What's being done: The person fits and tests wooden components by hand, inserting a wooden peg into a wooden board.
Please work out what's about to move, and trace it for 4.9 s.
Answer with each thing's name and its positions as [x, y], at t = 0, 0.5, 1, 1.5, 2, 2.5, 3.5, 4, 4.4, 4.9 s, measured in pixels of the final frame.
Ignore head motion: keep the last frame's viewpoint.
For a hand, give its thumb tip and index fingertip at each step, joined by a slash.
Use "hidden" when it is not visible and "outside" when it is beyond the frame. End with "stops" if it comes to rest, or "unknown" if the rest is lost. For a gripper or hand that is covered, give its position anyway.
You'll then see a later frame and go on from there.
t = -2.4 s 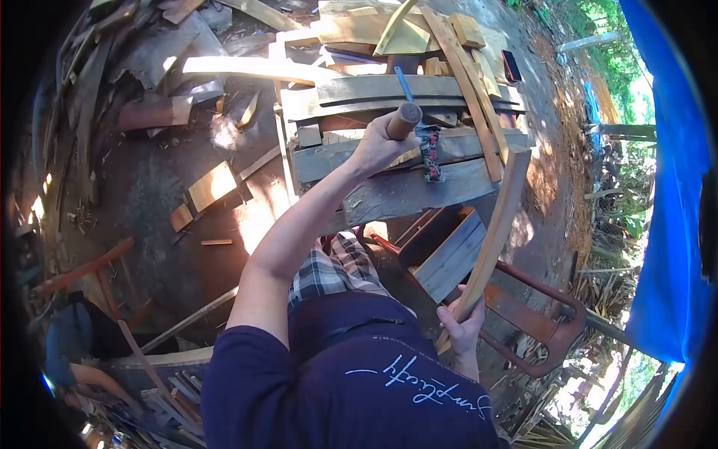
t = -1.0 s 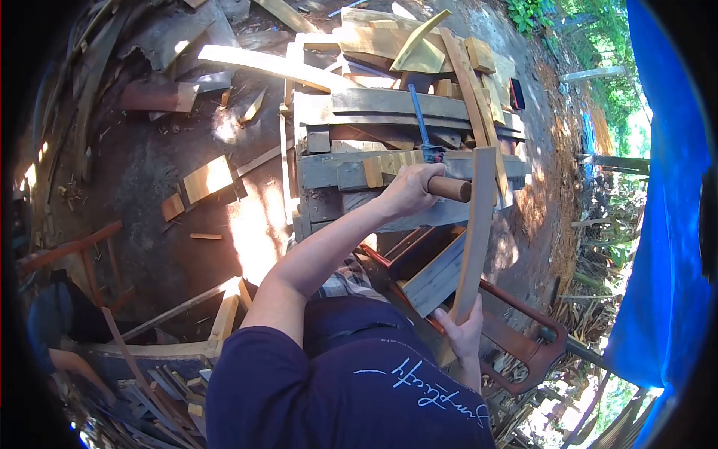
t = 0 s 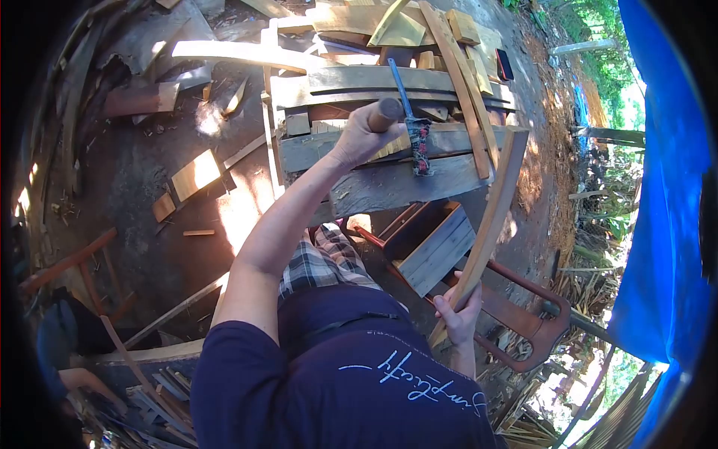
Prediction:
chisel with round wooden handle: [379, 120] [404, 134] [411, 140] [424, 187] [378, 97] [388, 105] [403, 127] [403, 154] [408, 178] [391, 103]
long curved wooden stick: [492, 224] [483, 190] [571, 230] [483, 209] [480, 205] [478, 202] [477, 167] [477, 188] [474, 218] [483, 231]
left hand: [404, 128]/[395, 123] [419, 145]/[419, 133] [421, 151]/[418, 139] [423, 193]/[427, 181] [407, 109]/[392, 109] [408, 119]/[403, 105] [412, 135]/[408, 127] [409, 160]/[407, 144] [413, 186]/[411, 170] [416, 114]/[405, 112]
right hand: [437, 297]/[458, 272] [451, 276]/[481, 250] [473, 272]/[508, 250] [440, 273]/[463, 254] [439, 276]/[461, 255] [437, 273]/[460, 247] [450, 260]/[483, 232] [448, 273]/[487, 241] [436, 291]/[465, 268] [442, 289]/[464, 270]

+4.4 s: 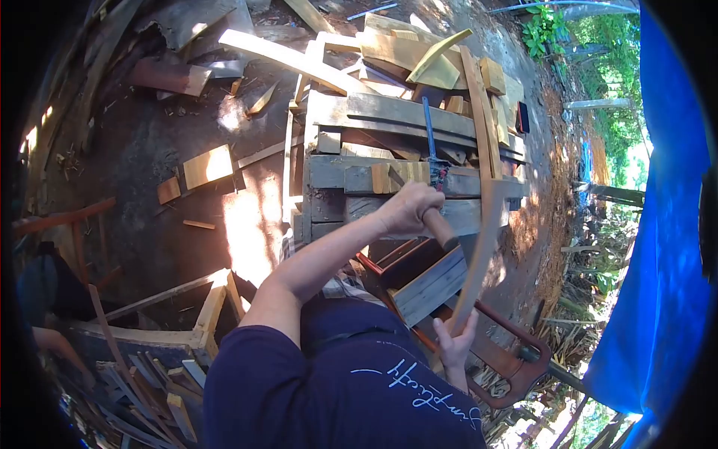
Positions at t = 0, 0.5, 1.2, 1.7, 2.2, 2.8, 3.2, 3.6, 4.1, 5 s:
chisel with round wooden handle: [430, 216] [429, 145] [435, 160] [443, 173] [449, 180] [448, 199] [437, 247] [462, 214] [460, 162] [459, 176]
long curved wooden stick: [480, 260] [486, 273] [501, 258] [503, 242] [517, 238] [482, 236] [511, 271] [521, 265] [561, 249] [524, 222]
left hand: [432, 223]/[434, 209] [449, 160]/[439, 156] [452, 173]/[448, 162] [457, 184]/[451, 177] [456, 189]/[453, 180] [450, 205]/[451, 195] [438, 248]/[443, 243] [463, 216]/[465, 208] [470, 175]/[470, 165] [468, 187]/[469, 179]
right hand: [436, 322]/[465, 304] [443, 320]/[464, 306] [452, 311]/[477, 293] [480, 302]/[505, 291] [477, 302]/[502, 283] [464, 295]/[496, 282] [465, 305]/[484, 294] [477, 301]/[494, 292] [509, 290]/[530, 278] [494, 280]/[520, 262]

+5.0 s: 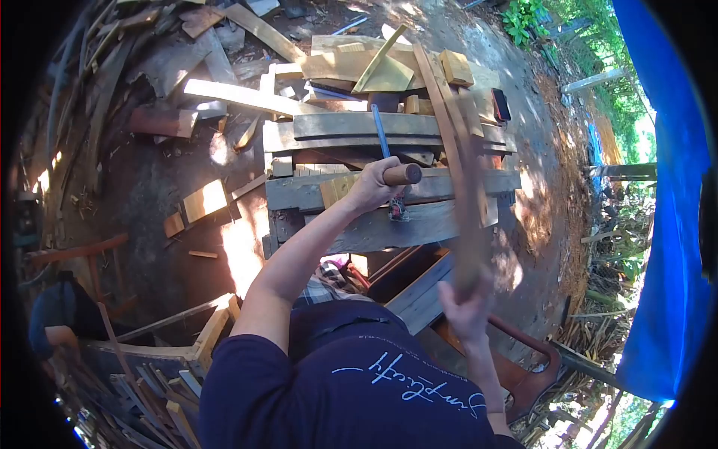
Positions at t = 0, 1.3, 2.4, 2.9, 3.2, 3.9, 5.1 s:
chisel with round wooden handle: [393, 176] [384, 165] [351, 137] [367, 174] [390, 201] [396, 197] [419, 191]
long curved wooden stick: [471, 213] [528, 200] [467, 224] [458, 235] [552, 241] [548, 301] [486, 253]
left hand: [404, 186]/[404, 177] [401, 176]/[398, 166] [381, 150]/[368, 146] [392, 184]/[379, 183] [408, 204]/[396, 199] [401, 204]/[394, 192] [420, 194]/[417, 184]
right hand: [443, 285]/[472, 262] [455, 274]/[492, 252] [444, 280]/[460, 252] [436, 297]/[454, 270] [452, 317]/[495, 291] [435, 316]/[470, 294] [442, 301]/[464, 286]

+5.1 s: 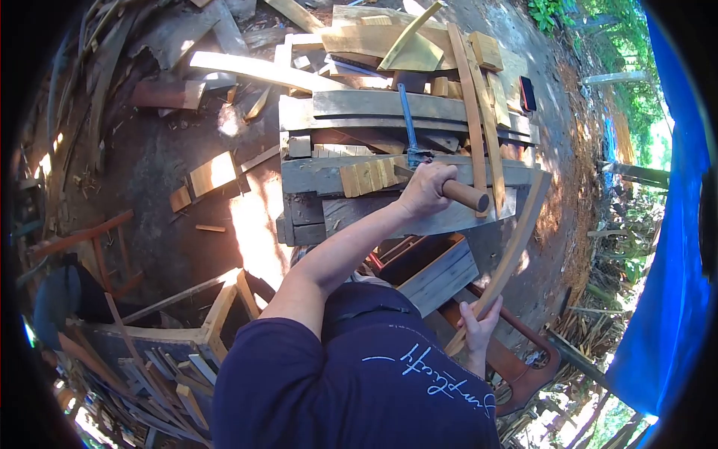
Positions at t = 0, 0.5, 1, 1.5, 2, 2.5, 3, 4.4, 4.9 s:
chisel with round wooden handle: [450, 189] [447, 182] [449, 162] [449, 165] [445, 198] [444, 166] [442, 154] [416, 148] [434, 217]
long curved wooden stick: [510, 258] [524, 248] [573, 283] [542, 278] [524, 237] [522, 232] [591, 264] [507, 260] [512, 264]
left hand: [450, 191]/[449, 181] [449, 185]/[447, 175] [451, 171]/[448, 161] [452, 175]/[450, 163] [443, 201]/[446, 192] [447, 173]/[441, 164] [442, 164]/[443, 154] [438, 163]/[428, 158] [438, 226]/[437, 214]
right hand: [463, 303]/[484, 288] [471, 299]/[494, 291] [485, 304]/[520, 286] [483, 293]/[517, 281] [467, 291]/[493, 277] [468, 291]/[497, 278] [495, 294]/[533, 275] [452, 308]/[476, 290] [454, 310]/[481, 291]

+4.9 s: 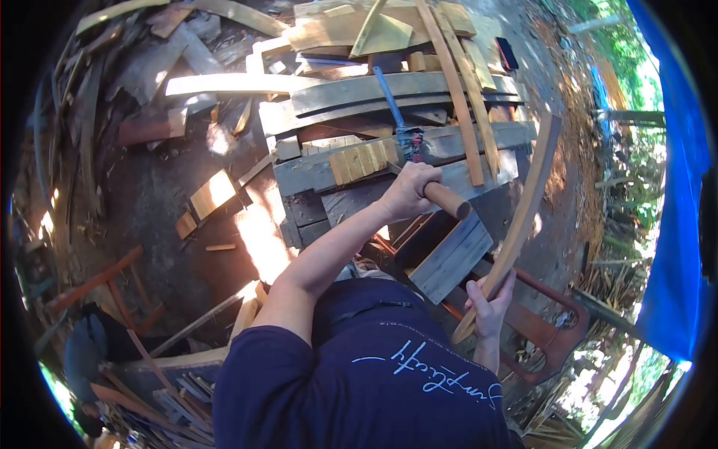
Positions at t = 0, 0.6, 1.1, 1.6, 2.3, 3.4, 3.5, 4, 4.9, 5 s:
chisel with round wooden handle: [433, 191] [431, 169] [437, 171] [355, 136] [330, 163] [333, 167] [331, 167] [369, 148] [333, 169] [323, 174]
long curved wooden stick: [521, 224] [482, 220] [505, 227] [456, 214] [437, 174] stops
notched wooden block with two holes: [363, 161] [363, 161] [363, 161] [363, 161] [371, 157] [374, 168] [375, 167] [387, 175] [380, 172] [373, 170]
left hand: [438, 199]/[435, 187] [437, 181]/[436, 167] [441, 178]/[438, 167] [371, 143]/[360, 136] [347, 175]/[330, 154] [347, 170]/[338, 153] [345, 170]/[336, 156] [368, 151]/[370, 138] [348, 171]/[336, 168] [340, 176]/[331, 174]
right hand: [470, 282]/[495, 258] [470, 297]/[503, 268] [462, 291]/[480, 268] [443, 240]/[459, 232] [392, 178]/[396, 140] [383, 188]/[396, 170] [378, 195]/[396, 180] outside [392, 196]/[398, 193] [394, 177]/[379, 187]

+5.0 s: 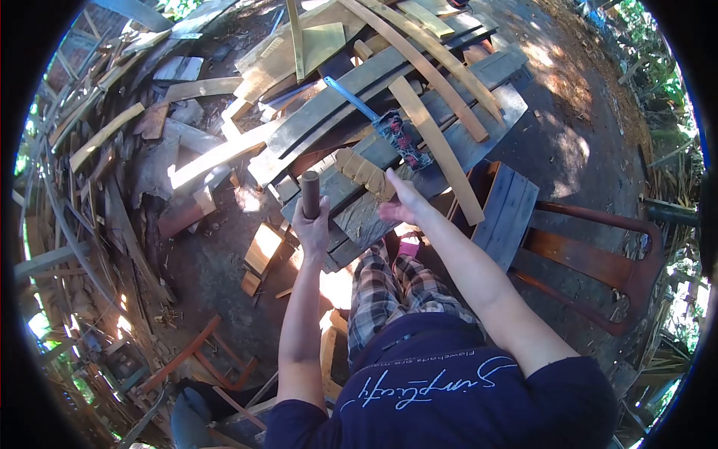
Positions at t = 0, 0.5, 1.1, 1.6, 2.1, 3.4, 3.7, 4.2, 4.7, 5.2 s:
chisel with round wooden handle: [311, 202] [293, 223] [312, 206] [417, 191] [413, 183] [404, 174] [406, 171] [403, 167] [400, 160] [400, 161]
long curved wooden stick: [440, 147] [440, 147] [440, 147] [436, 139] [435, 138] [516, 164] [552, 152] [556, 155] [624, 191] [612, 174]
left hand: [326, 197]/[320, 199] [307, 216]/[302, 217] [326, 199]/[319, 205] [429, 193]/[415, 181] [429, 178]/[411, 174] [424, 165]/[403, 168] [426, 160]/[403, 165] [420, 156]/[400, 161] [412, 156]/[397, 155] [408, 160]/[395, 156]
right hand: [385, 172]/[381, 187] [366, 160]/[373, 142] [376, 172]/[379, 142] [456, 181]/[471, 164] [441, 181]/[456, 162] [483, 228]/[498, 206] [502, 231]/[517, 200] [509, 235]/[521, 204] [547, 257]/[565, 202] [534, 251]/[550, 200]

